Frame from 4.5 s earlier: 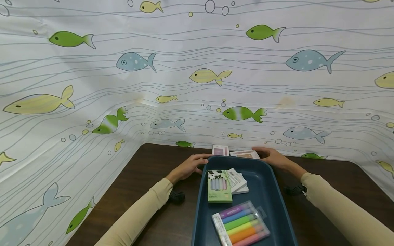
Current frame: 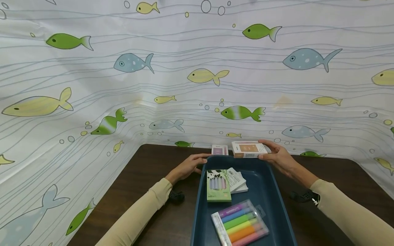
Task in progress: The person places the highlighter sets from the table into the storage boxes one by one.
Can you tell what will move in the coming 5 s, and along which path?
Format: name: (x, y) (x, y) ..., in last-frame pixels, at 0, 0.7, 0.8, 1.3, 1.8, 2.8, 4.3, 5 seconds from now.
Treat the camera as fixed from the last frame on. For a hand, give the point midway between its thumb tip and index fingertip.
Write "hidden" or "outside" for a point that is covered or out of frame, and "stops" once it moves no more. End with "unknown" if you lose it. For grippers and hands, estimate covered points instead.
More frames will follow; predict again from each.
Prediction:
white highlighter box with orange label: (249, 149) (247, 150) (248, 150) (247, 155) (247, 159) (247, 168) (246, 184) (250, 196)
right hand: (258, 150) (256, 151) (256, 151) (255, 153) (255, 156) (255, 162) (255, 175) (256, 180)

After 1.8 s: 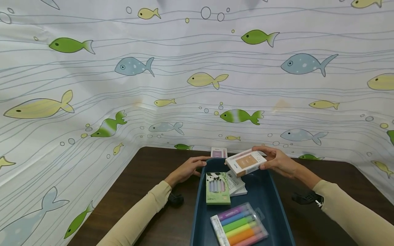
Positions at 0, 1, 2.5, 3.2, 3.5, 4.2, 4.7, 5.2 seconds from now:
white highlighter box with orange label: (246, 162) (246, 170) (245, 186) (249, 198) (261, 207) stops
right hand: (254, 159) (254, 165) (254, 177) (255, 182) (259, 159) (253, 147) (248, 146) (250, 144)

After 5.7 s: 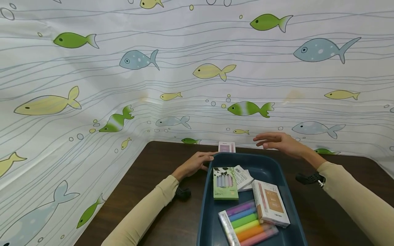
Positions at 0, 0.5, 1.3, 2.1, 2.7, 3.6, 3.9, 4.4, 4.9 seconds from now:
dark blue storage tray: (251, 202) (251, 202) (251, 202) (251, 202) (251, 206) (253, 211) stops
right hand: (258, 142) (255, 145) (248, 143) (241, 146) (233, 147) (229, 148) (228, 149) stops

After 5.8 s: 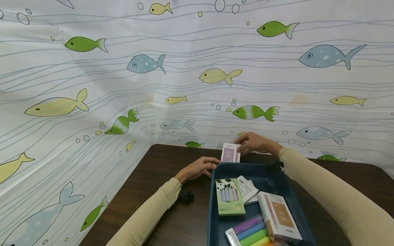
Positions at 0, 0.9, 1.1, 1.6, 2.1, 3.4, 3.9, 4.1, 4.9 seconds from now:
white highlighter box with purple label: (231, 154) (236, 143) (237, 142) (237, 145) (240, 147) (252, 164) (256, 172) (255, 181) (253, 201)
right hand: (232, 148) (243, 135) (244, 133) (244, 135) (248, 137) (256, 151) (259, 159) (258, 165) (257, 182)

